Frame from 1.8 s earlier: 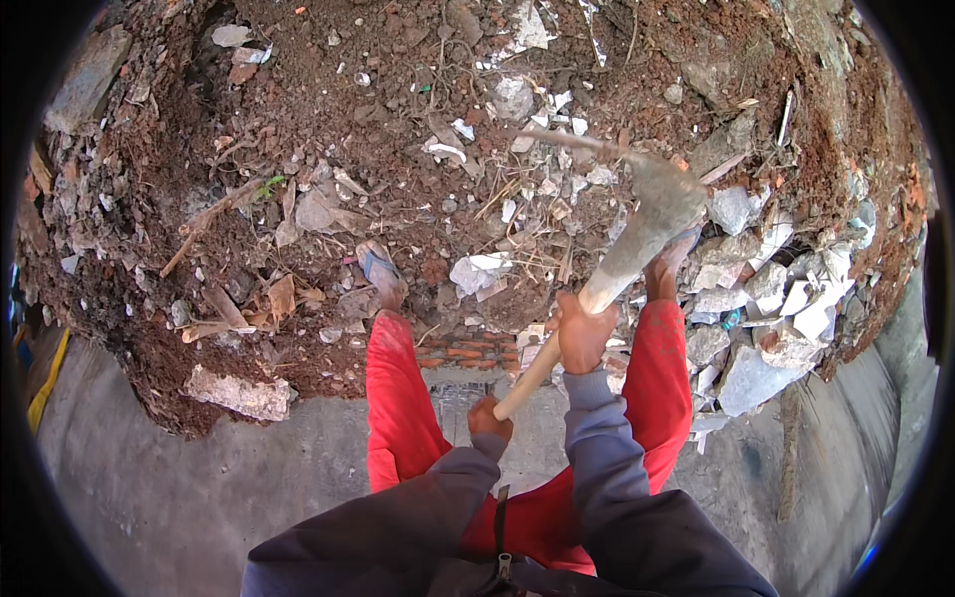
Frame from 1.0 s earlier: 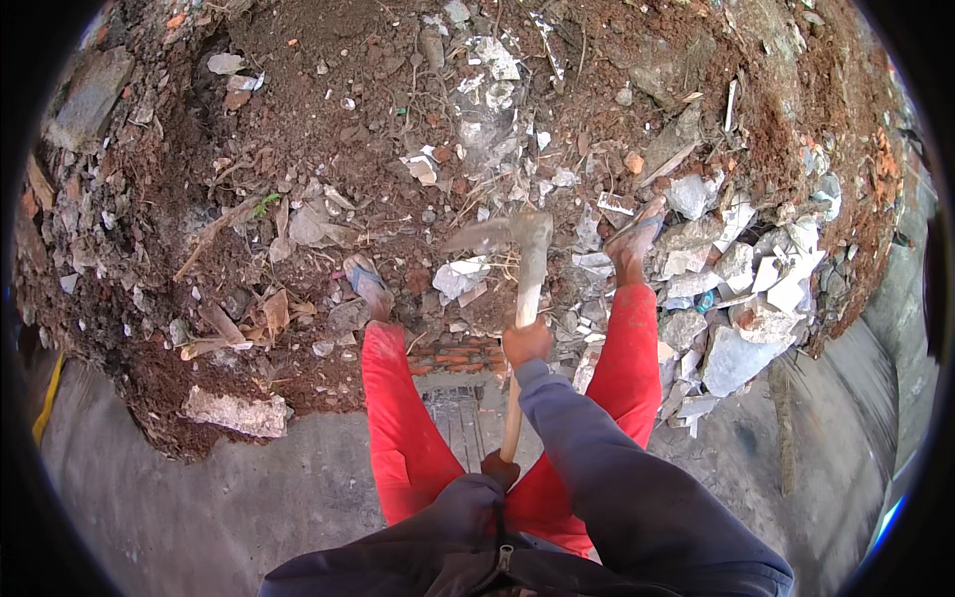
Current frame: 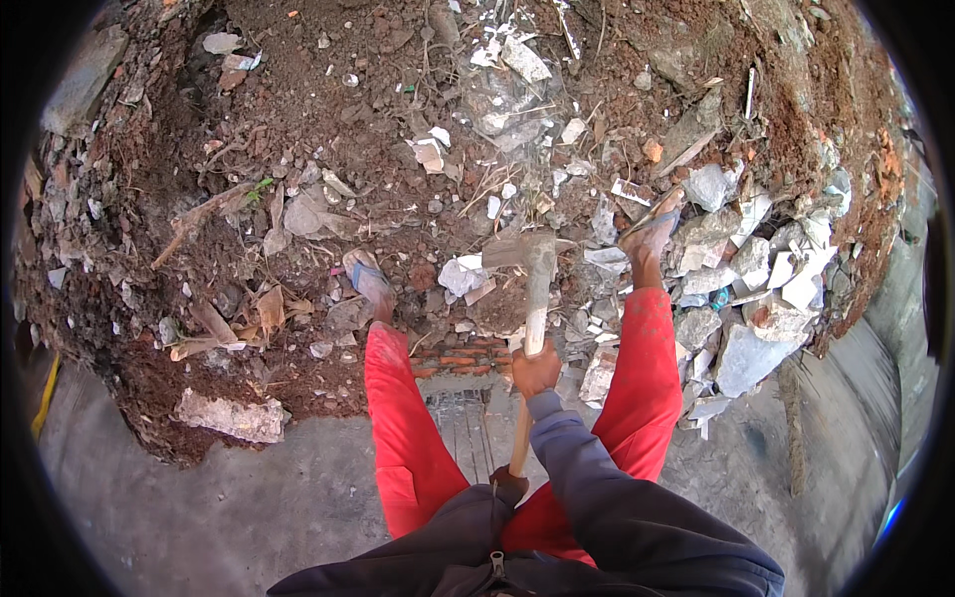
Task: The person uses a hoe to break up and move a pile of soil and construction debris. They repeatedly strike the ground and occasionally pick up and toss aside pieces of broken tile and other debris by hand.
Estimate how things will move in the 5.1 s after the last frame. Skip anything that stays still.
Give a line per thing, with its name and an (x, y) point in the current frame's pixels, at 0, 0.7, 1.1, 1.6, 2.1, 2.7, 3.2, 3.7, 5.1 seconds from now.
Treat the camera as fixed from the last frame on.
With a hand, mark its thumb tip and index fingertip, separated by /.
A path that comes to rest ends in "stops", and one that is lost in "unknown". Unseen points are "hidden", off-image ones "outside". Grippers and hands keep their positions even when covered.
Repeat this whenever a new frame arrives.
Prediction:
hoe with wooden handle: (536, 321) (247, 168) (232, 157) (233, 148) (243, 137) (249, 114) (245, 127) (239, 138) (359, 183)
grey concrete chunk: (500, 112) (494, 102) (477, 103) (477, 103) (486, 101) (494, 97) (476, 99) hidden hidden
left hand: (520, 474)/(517, 466) (268, 429)/(253, 409) (217, 405)/(204, 383) (213, 397)/(212, 381) (209, 386)/(210, 375) (204, 387)/(203, 365) (208, 386)/(201, 367) (188, 393)/(180, 377) (437, 406)/(384, 390)
right hand: (516, 343)/(533, 341) (486, 130)/(504, 122) (474, 76)/(475, 64) (506, 32)/(507, 21) (519, 89)/(507, 104) (536, 94)/(528, 124) (476, 84)/(492, 90) (514, 109)/(513, 108) (331, 228)/(346, 225)

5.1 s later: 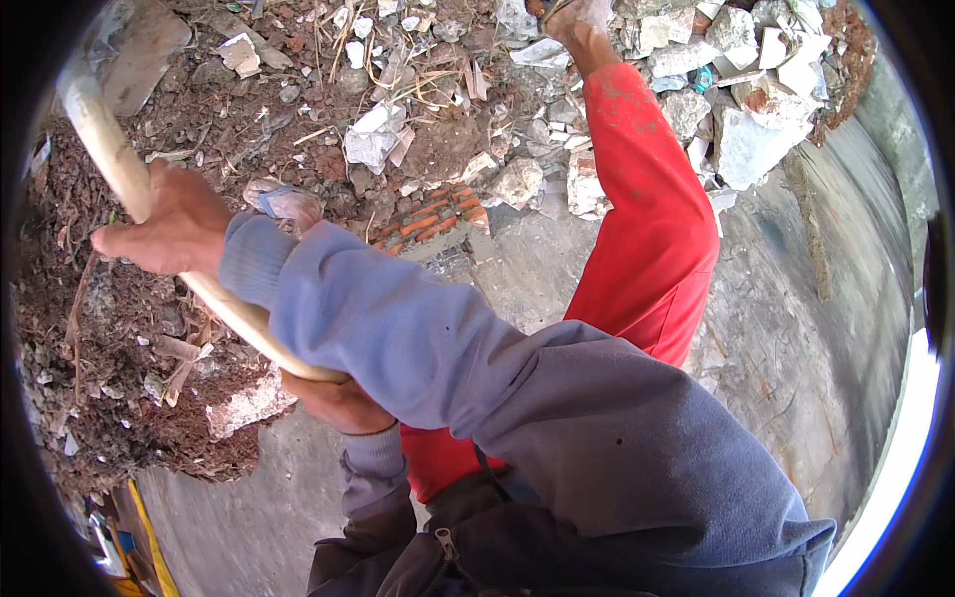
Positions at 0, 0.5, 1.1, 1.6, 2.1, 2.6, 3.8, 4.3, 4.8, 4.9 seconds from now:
hoe with wooden handle: (127, 172) (354, 19) (427, 28) (134, 43) (421, 109) (404, 63) (567, 72) (526, 89) (507, 76) (517, 73)
dirt-covered pinkish tile piece: hidden hidden hidden hidden (197, 60) (197, 60) (439, 184) (433, 196) (453, 184) (453, 184)
left hand: (359, 341)/(296, 349) (404, 250)/(392, 242) (480, 267)/(466, 257) (381, 208)/(356, 207) (568, 283)/(557, 273) (435, 194)/(408, 177) (382, 221)/(380, 206) (361, 219)/(356, 202) (509, 336)/(478, 275) (545, 334)/(517, 292)
right hand: (122, 247)/(156, 210) (223, 175)/(246, 160) (386, 102)/(401, 108) (89, 154)/(106, 125) (427, 154)/(447, 130) (384, 128)/(407, 108) (531, 108)/(544, 107) (497, 126)/(509, 126) (475, 109)/(492, 106) (464, 115)/(482, 109)

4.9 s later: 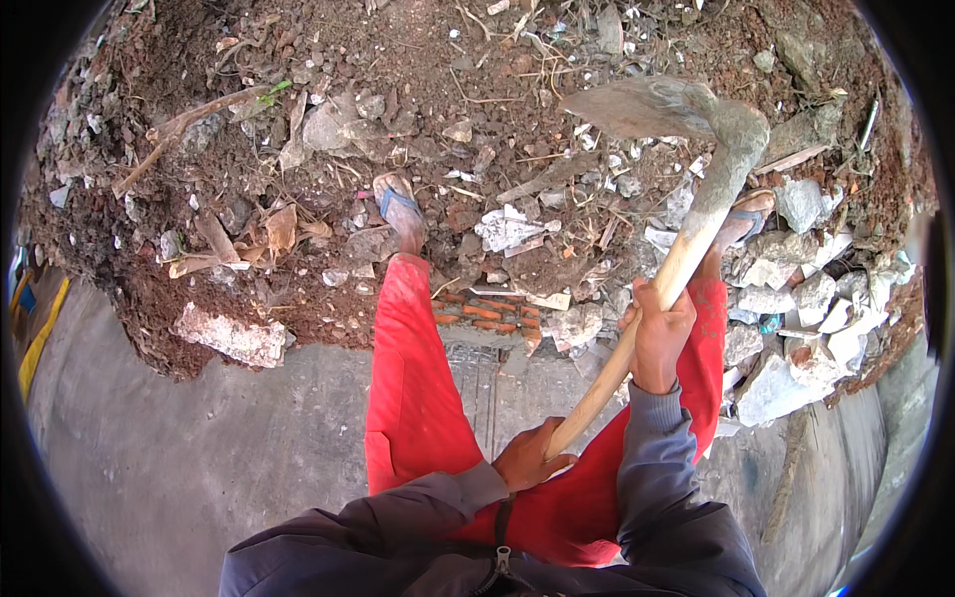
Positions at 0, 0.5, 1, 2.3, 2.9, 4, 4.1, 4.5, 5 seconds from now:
hoe with wooden handle: (679, 266) (595, 83) (668, 242) (879, 89) (626, 298) (687, 239) (699, 223) (686, 214) (685, 222)
bunch of red, grey and white tile shards: hidden hidden hidden hidden (577, 72) (577, 72) (577, 72) (570, 73) (602, 74)
left hand: (570, 465)/(563, 422) (521, 324)/(506, 306) (508, 366)/(503, 355) (661, 193)/(656, 168) (508, 424)/(504, 414) (578, 312)/(558, 284) (576, 186)/(544, 167) (542, 69)/(521, 76) (580, 63)/(566, 46)
right hand: (638, 278)/(649, 280) (558, 110)/(564, 120) (618, 246)/(632, 250) (840, 59)/(837, 74) (580, 323)/(586, 322) (663, 260)/(677, 268) (678, 231)/(689, 242) (665, 245)/(678, 248) (665, 246)/(677, 251)

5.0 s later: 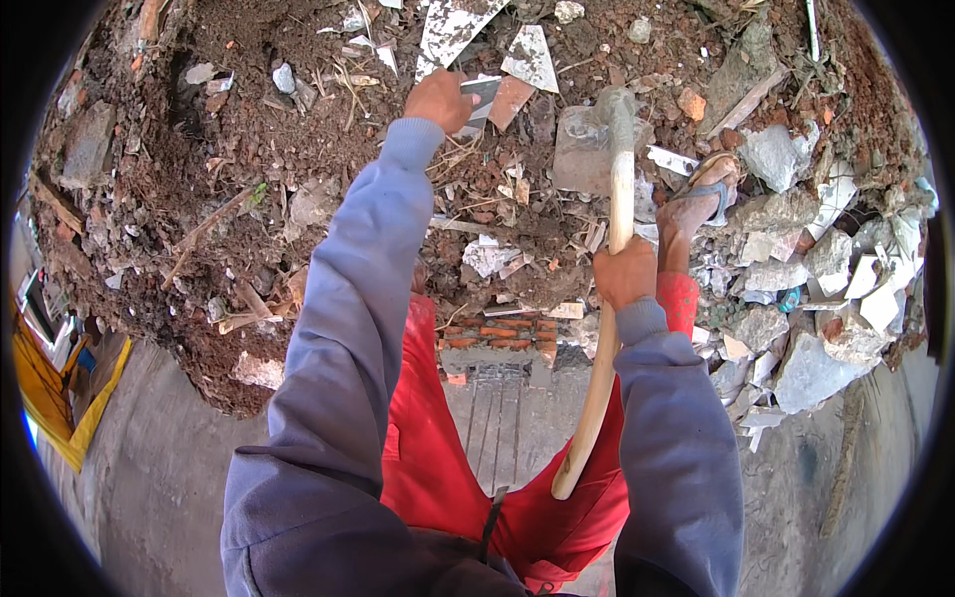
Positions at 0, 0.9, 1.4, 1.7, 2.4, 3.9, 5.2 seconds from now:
hoe with wooden handle: (621, 216) (609, 228) (635, 296) (628, 269) (602, 193) (587, 220) (592, 231)
bunch of red, grey and white tile shards: (489, 101) (391, 130) (280, 232) (277, 304) (364, 280) hidden hidden
small white triangular tile shard: (530, 58) (530, 58) (530, 58) (530, 58) (530, 58) (400, 164) hidden
left hand: (467, 100)/(455, 87) (403, 130)/(391, 123) (291, 240)/(286, 224) (283, 303)/(277, 286) (358, 276)/(353, 256) (403, 158)/(375, 129) (480, 396)/(474, 366)
right hand: (599, 248)/(621, 248) (592, 250)/(608, 252) (617, 228)/(625, 215) (590, 214)/(606, 204) (575, 224)/(586, 213) (575, 223)/(585, 215) (578, 238)/(583, 239)

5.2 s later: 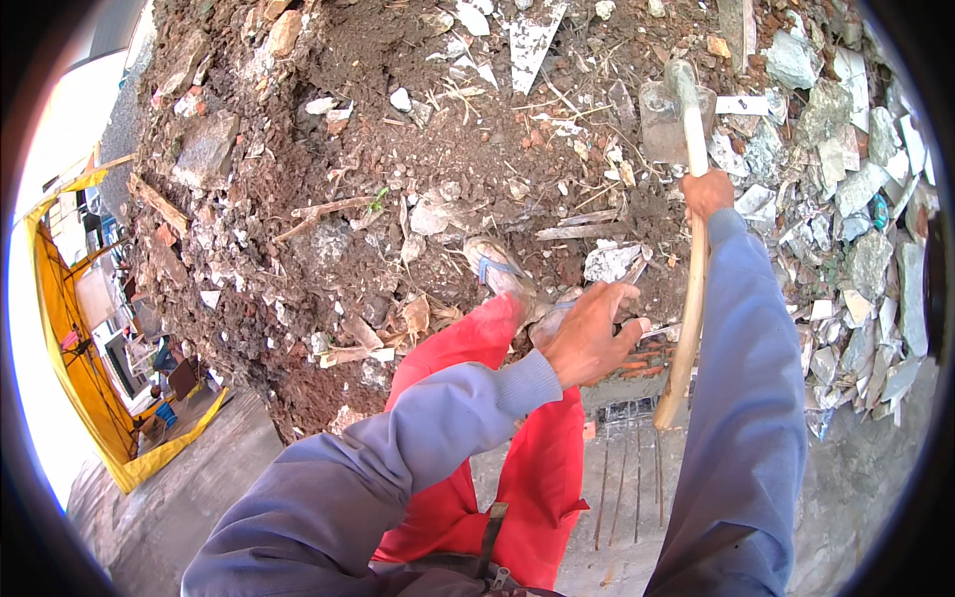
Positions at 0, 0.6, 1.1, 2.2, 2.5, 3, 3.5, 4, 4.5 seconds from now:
hoe with wooden handle: (698, 172) (527, 233) (485, 234) (488, 207) (502, 234) (511, 205) (524, 185) (523, 162) (516, 173)
large pointed white tile piece: (530, 42) (530, 42) (538, 28) (637, 304) (706, 350) (721, 341) (721, 341) (720, 348) (715, 372)
small grey stone: outside outside (529, 7) (652, 301) (726, 348) hidden hidden hidden hidden
left hand: (640, 325)/(627, 295) (554, 245)/(526, 241) (517, 265)/(495, 255) (489, 227)/(485, 226) (499, 246)/(496, 250) (517, 229)/(514, 230) (519, 201)/(511, 207) (495, 182)/(493, 184) (497, 188)/(496, 188)
right hand: (689, 178)/(694, 187) (543, 297)/(557, 294) (543, 47)/(561, 63) (642, 318)/(634, 332) (704, 367)/(694, 390) (556, 319)/(566, 322) (597, 349)/(602, 355) (697, 351)/(698, 359) (664, 373)/(659, 367)

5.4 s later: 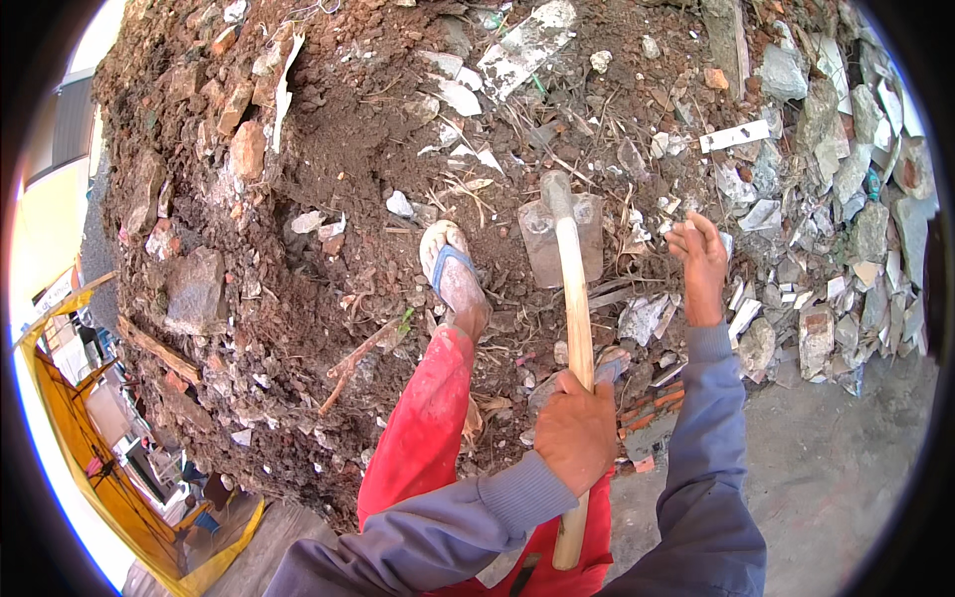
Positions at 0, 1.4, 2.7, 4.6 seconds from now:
hoe with wooden handle: (576, 306) (528, 227) (602, 316) (559, 261)
left hand: (604, 412)/(594, 391) (595, 354)/(608, 359) (603, 410)/(602, 388) (579, 413)/(577, 424)
right hand: (689, 226)/(687, 218) (465, 92)/(471, 62) (661, 382)/(670, 380) (517, 144)/(532, 136)

